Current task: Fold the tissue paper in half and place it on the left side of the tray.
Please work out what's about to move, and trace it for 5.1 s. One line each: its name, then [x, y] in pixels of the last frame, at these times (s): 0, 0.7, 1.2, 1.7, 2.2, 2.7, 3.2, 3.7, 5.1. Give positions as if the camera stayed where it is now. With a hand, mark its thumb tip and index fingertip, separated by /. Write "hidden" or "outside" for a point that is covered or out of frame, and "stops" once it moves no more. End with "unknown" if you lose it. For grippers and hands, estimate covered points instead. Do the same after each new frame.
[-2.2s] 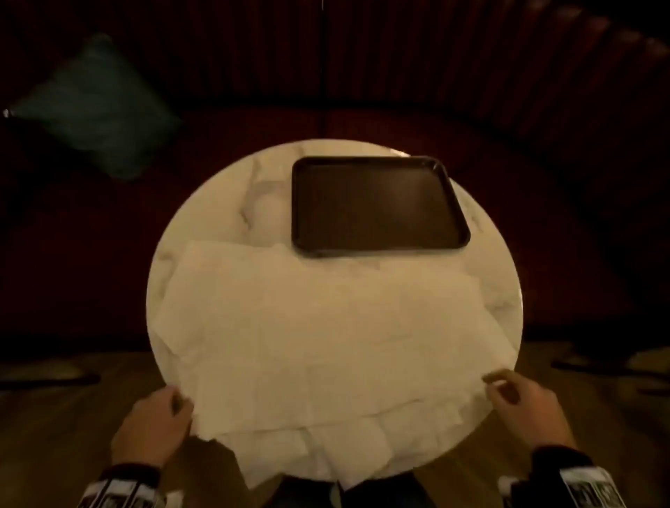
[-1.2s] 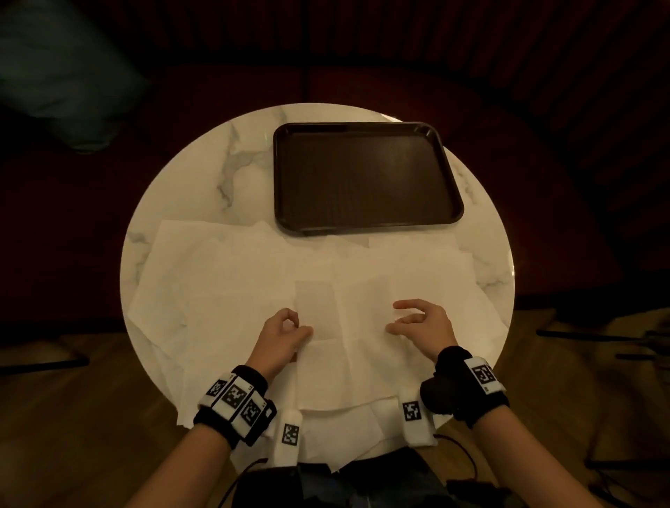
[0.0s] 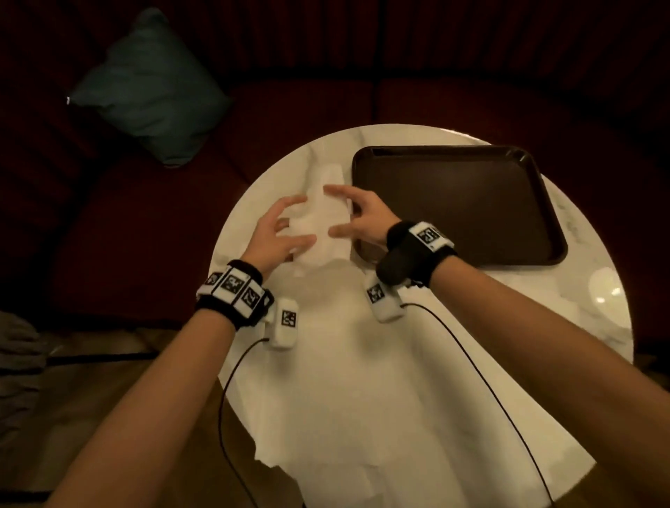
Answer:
white tissue paper: [323, 215] [308, 204] [308, 204] [308, 204] [308, 204] [308, 204] [308, 204] [308, 204] hidden
white tissue paper: hidden hidden [325, 381] [329, 387] [321, 324] [319, 302] [313, 311] [301, 235] [313, 195]
left hand: [317, 237]/[304, 196] [307, 228]/[305, 216] [320, 342]/[321, 318] [326, 353]/[318, 347] [291, 280]/[288, 277] [276, 292]/[278, 277] [257, 301]/[270, 294] [254, 250]/[268, 240] [293, 197]/[282, 193]
right hand: [329, 231]/[328, 190] [318, 248]/[319, 242] [329, 348]/[329, 324] [335, 360]/[339, 344] [359, 352]/[371, 323] [365, 312]/[364, 280] [376, 286]/[365, 282] [330, 227]/[370, 192] [324, 192]/[322, 170]

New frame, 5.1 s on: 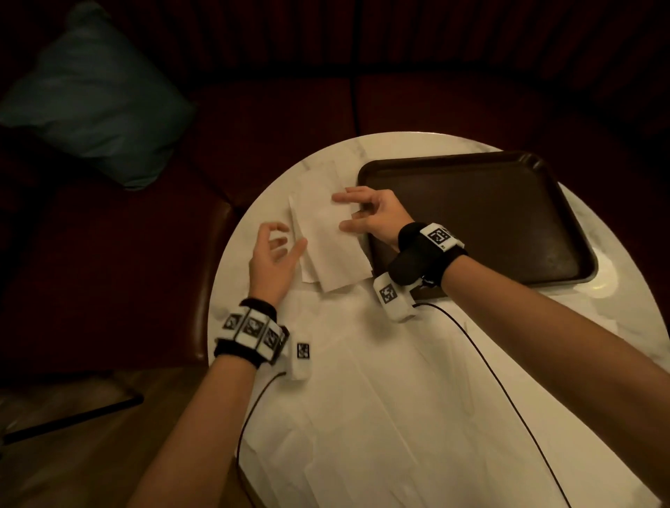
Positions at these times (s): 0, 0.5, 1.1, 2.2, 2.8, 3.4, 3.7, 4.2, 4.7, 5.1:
white tissue paper: [330, 233] [326, 233] [323, 230] [336, 248] [336, 248] [336, 248] [336, 248] hidden hidden hidden
white tissue paper: hidden hidden hidden [375, 400] [390, 395] [352, 414] [366, 365] [341, 239] [333, 220] [330, 238]
left hand: [305, 237]/[290, 232] [292, 206]/[297, 193] [304, 209]/[303, 191] [359, 362]/[340, 329] [345, 364]/[344, 356] [339, 383]/[342, 366] [357, 363]/[360, 356] [358, 313]/[362, 267] [339, 255]/[331, 238] [344, 274]/[319, 246]
right hand: [341, 227]/[334, 200] [341, 228]/[333, 207] [334, 234]/[332, 207] [409, 396]/[414, 349] [422, 381]/[424, 367] [371, 458]/[376, 424] [398, 350]/[392, 381] [352, 236]/[347, 215] [339, 225]/[342, 201] [339, 230]/[351, 204]

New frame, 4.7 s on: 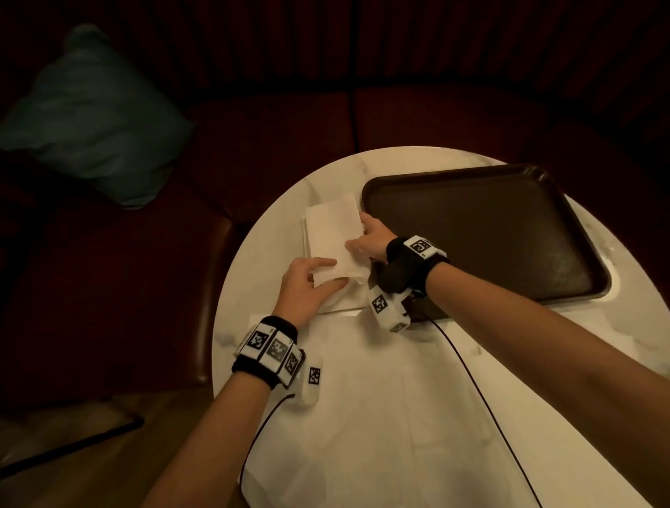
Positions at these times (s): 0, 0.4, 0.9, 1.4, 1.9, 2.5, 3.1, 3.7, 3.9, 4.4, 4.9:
white tissue paper: [338, 241] [335, 258] [340, 264] [340, 264] [340, 264] [340, 264] [340, 264] hidden hidden hidden hidden
white tissue paper: hidden hidden hidden [382, 419] [380, 398] [387, 381] [395, 365] [352, 268] [344, 258] [339, 258] [337, 259]
left hand: [346, 277]/[337, 260] [352, 296]/[324, 266] [346, 331]/[336, 303] [378, 419]/[361, 391] [357, 405]/[358, 404] [398, 407]/[353, 342] [383, 365]/[379, 357] [337, 254]/[319, 234] [327, 256]/[308, 219] [320, 268]/[316, 243] [368, 324]/[367, 309]
right hand: [345, 245]/[347, 219] [344, 250]/[356, 222] [417, 346]/[417, 338] [425, 393]/[413, 358] [406, 366]/[413, 339] [402, 341]/[400, 339] [411, 308]/[421, 291] [369, 269]/[362, 238] [358, 252]/[351, 227] [350, 261]/[349, 231] [466, 348]/[458, 333]

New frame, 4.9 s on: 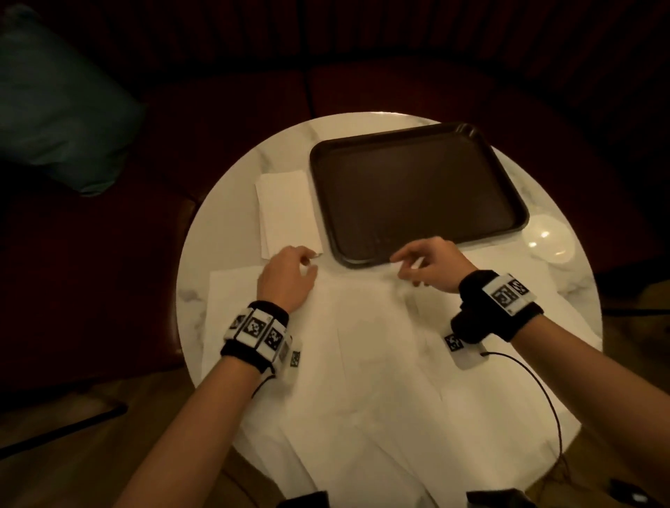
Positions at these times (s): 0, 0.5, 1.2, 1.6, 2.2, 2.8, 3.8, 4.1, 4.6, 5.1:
white tissue paper: hidden [416, 332] [416, 332] [428, 319] [403, 332] [417, 332] [403, 331] [402, 333] [350, 239] [298, 223]
left hand: [315, 264]/[315, 253] [410, 319]/[386, 296] [401, 326]/[373, 302] [404, 305]/[387, 290] [347, 328]/[339, 301] [381, 317]/[366, 291] [375, 318]/[368, 295] [370, 310]/[357, 296] [346, 262]/[334, 241] [279, 221]/[287, 199]
right hand: [400, 275]/[393, 264] [436, 352]/[428, 330] [421, 357]/[424, 328] [421, 353]/[438, 329] [438, 322]/[468, 283] [451, 296]/[464, 279] [410, 304]/[417, 296] [411, 295]/[415, 296] [352, 221]/[359, 225] [323, 213]/[325, 205]

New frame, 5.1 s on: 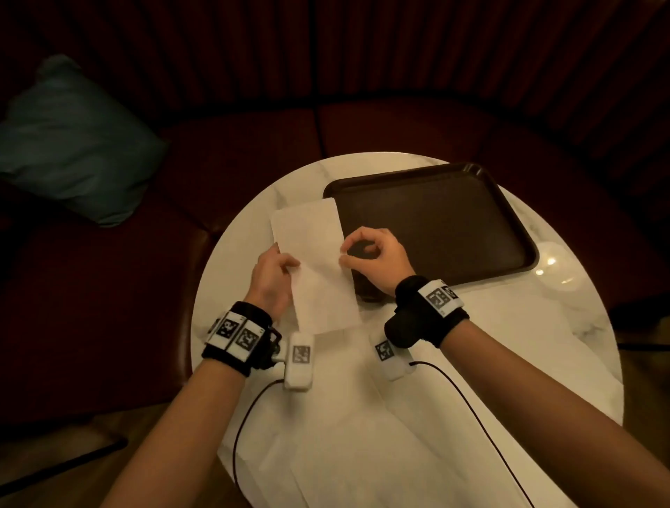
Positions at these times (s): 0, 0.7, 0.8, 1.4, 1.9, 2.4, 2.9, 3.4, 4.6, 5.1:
white tissue paper: [315, 265] [304, 242] [303, 246] [302, 251] [302, 251] [302, 251] [302, 251] [302, 251] hidden hidden
white tissue paper: hidden hidden hidden hidden [434, 460] [450, 436] [387, 452] [363, 362] [304, 243] [303, 250]
left hand: [296, 262]/[304, 240] [290, 249]/[290, 232] [290, 254]/[289, 237] [318, 305]/[319, 298] [411, 437]/[388, 393] [411, 438]/[406, 438] [358, 394]/[372, 413] [338, 372]/[343, 349] [295, 272]/[302, 266] [309, 293]/[303, 281]
right hand: [340, 256]/[342, 248] [318, 246]/[312, 229] [317, 250]/[313, 234] [362, 314]/[363, 303] [432, 438]/[438, 365] [457, 422]/[459, 412] outside/[399, 462] [382, 378]/[399, 361] [320, 247]/[306, 220] [387, 274]/[382, 257]

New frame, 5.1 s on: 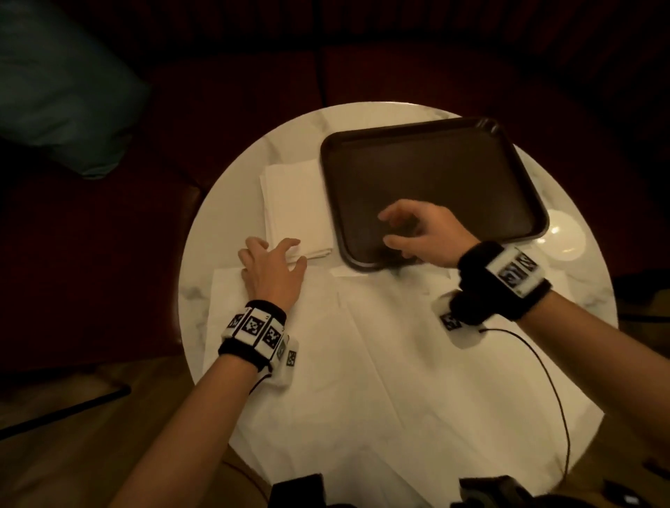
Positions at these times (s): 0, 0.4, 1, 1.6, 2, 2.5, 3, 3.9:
white tissue paper: hidden [378, 376] [378, 377] [379, 388] [379, 387] [419, 395] [385, 360] [295, 208]
left hand: [302, 257]/[296, 244] [364, 335]/[344, 302] [338, 330]/[323, 317] [328, 338]/[322, 337] [353, 345]/[350, 351] [353, 336]/[362, 339] [363, 345]/[360, 312] [292, 215]/[283, 195]
right hand: [386, 239]/[382, 221] [424, 412]/[425, 402] [416, 413]/[410, 397] [413, 408]/[411, 400] [362, 458]/[365, 355] [398, 346]/[391, 340] [377, 305]/[384, 284] [308, 213]/[306, 184]

